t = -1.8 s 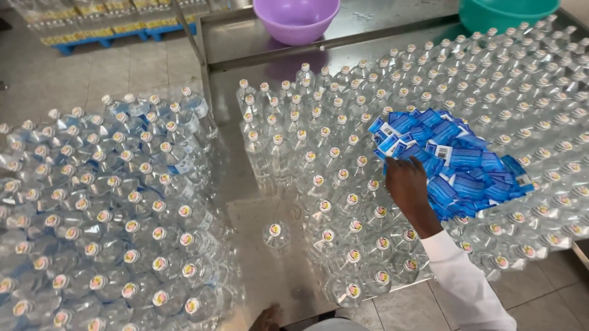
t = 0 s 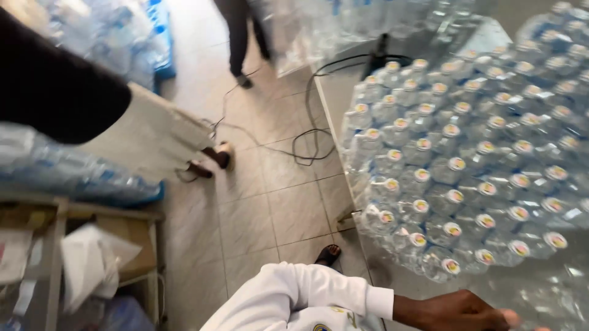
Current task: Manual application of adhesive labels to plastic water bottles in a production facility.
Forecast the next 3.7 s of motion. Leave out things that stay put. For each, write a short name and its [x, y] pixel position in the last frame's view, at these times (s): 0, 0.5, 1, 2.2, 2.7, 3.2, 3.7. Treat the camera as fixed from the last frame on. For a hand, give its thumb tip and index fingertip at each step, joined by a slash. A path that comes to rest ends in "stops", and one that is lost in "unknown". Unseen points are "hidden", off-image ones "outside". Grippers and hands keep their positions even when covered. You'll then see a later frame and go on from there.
blue and white label sleeve: hidden [473, 317] outside outside outside outside outside
left hand: [499, 308]/outside [479, 330]/[494, 322] outside outside outside/[555, 330] outside outside/[537, 330]

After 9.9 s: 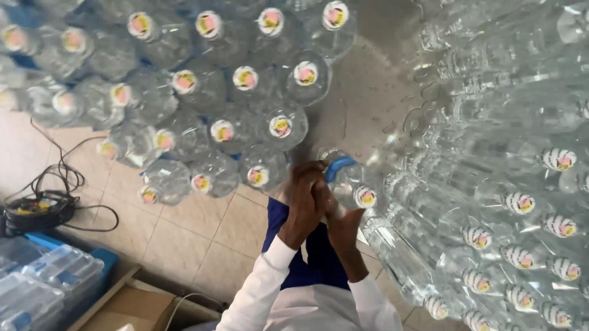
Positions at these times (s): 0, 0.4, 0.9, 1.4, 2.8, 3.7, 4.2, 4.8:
clear plastic water bottle: [350, 184] [354, 169] [397, 63] outside stops
blue and white label sleeve: [339, 170] [343, 162] [381, 71] [356, 8] hidden hidden hidden hidden
blue and white label sleeve: hidden hidden hidden hidden outside [409, 281] [346, 268] [376, 284]
left hand: [320, 180]/[324, 177] [328, 173]/[329, 170] [295, 212]/[302, 201] [293, 198]/[300, 186] [377, 273]/[401, 241] [384, 291]/[387, 233] [362, 210]/[366, 263] [401, 290]/[387, 260]
right hand: [326, 188]/[348, 182] [336, 184]/[334, 190] [360, 95]/[369, 92] [358, 87]/[388, 48] outside [440, 274]/[433, 265] [315, 251]/[334, 248] [384, 205]/[388, 215]

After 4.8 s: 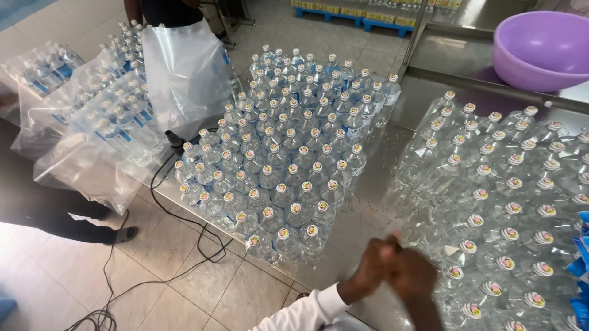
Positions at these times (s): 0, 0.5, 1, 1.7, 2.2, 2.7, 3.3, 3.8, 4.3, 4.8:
clear plastic water bottle: hidden hidden [394, 262] [394, 262] [394, 262] [394, 262] [394, 262] [394, 262] [405, 253] [395, 251]
blue and white label sleeve: [387, 277] [405, 283] [399, 284] [391, 272] [387, 267] [387, 268] [387, 264] [387, 272] [389, 264] [384, 264]
left hand: [391, 251]/[389, 260] [411, 247]/[396, 279] [412, 276]/[408, 269] [396, 257]/[392, 259] [380, 256]/[380, 248] [385, 250]/[393, 251] [379, 245]/[387, 233] [389, 255]/[390, 251] [382, 258]/[385, 240] [375, 264]/[380, 247]
right hand: [389, 254]/[397, 269] [430, 249]/[429, 276] [431, 250]/[431, 247] [404, 271]/[408, 264] [406, 272]/[403, 260] [403, 278]/[413, 264] [415, 284]/[426, 265] [392, 288]/[397, 277] [396, 257]/[409, 245] [398, 264]/[397, 244]

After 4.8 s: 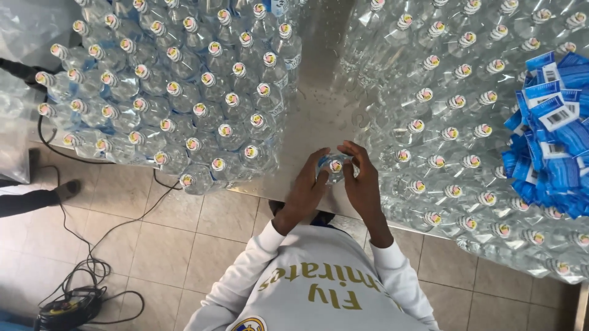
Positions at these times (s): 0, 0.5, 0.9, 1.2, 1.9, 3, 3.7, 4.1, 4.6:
clear plastic water bottle: [334, 169] [334, 167] [337, 165] [341, 165] [340, 163] [339, 165] [329, 159] [328, 72] [285, 0]
blue and white label sleeve: [333, 165] [331, 165] [332, 164] [332, 167] hidden hidden hidden [321, 80] hidden
left hand: [324, 168]/[327, 148] [322, 165]/[322, 147] [325, 176]/[320, 151] [327, 173]/[320, 152] [316, 170]/[311, 148] [320, 179]/[314, 171] [314, 172]/[312, 172] [305, 185]/[305, 176] [271, 201]/[276, 196]
right hand: [347, 161]/[345, 141] [345, 160]/[341, 144] [348, 164]/[341, 150] [348, 161]/[343, 145] [346, 151]/[334, 146] [350, 153]/[333, 148] [311, 176]/[334, 158] [314, 94]/[337, 78] [298, 40]/[295, 12]

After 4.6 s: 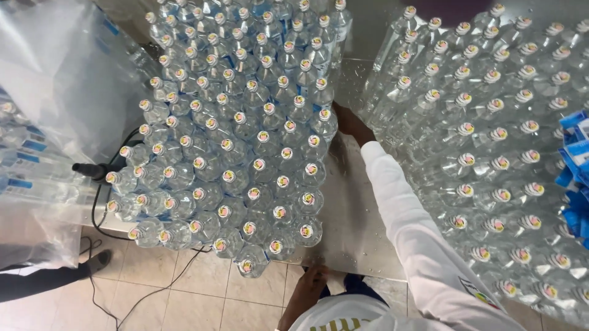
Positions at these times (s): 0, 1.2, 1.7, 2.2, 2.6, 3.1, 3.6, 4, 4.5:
clear plastic water bottle: hidden [389, 213] [396, 224] stops
blue and white label sleeve: hidden hidden outside [575, 210] [455, 254] [400, 271] [404, 253] [408, 263] [409, 273]
blue and white label sleeve: hidden hidden hidden [543, 226] [517, 228] stops
left hand: [325, 277]/[328, 270] [360, 270]/[365, 267] [379, 269]/[380, 265] [430, 269]/[441, 265] [433, 238]/[426, 229] [378, 281]/[406, 249] [399, 236]/[397, 257] [406, 259]/[393, 244] [408, 261]/[399, 255]
right hand: [330, 120]/[325, 97] [379, 216]/[391, 206] outside outside [497, 264]/[490, 251] [379, 279]/[391, 275] [416, 227]/[419, 247] [427, 244]/[424, 236] [408, 273]/[408, 254]

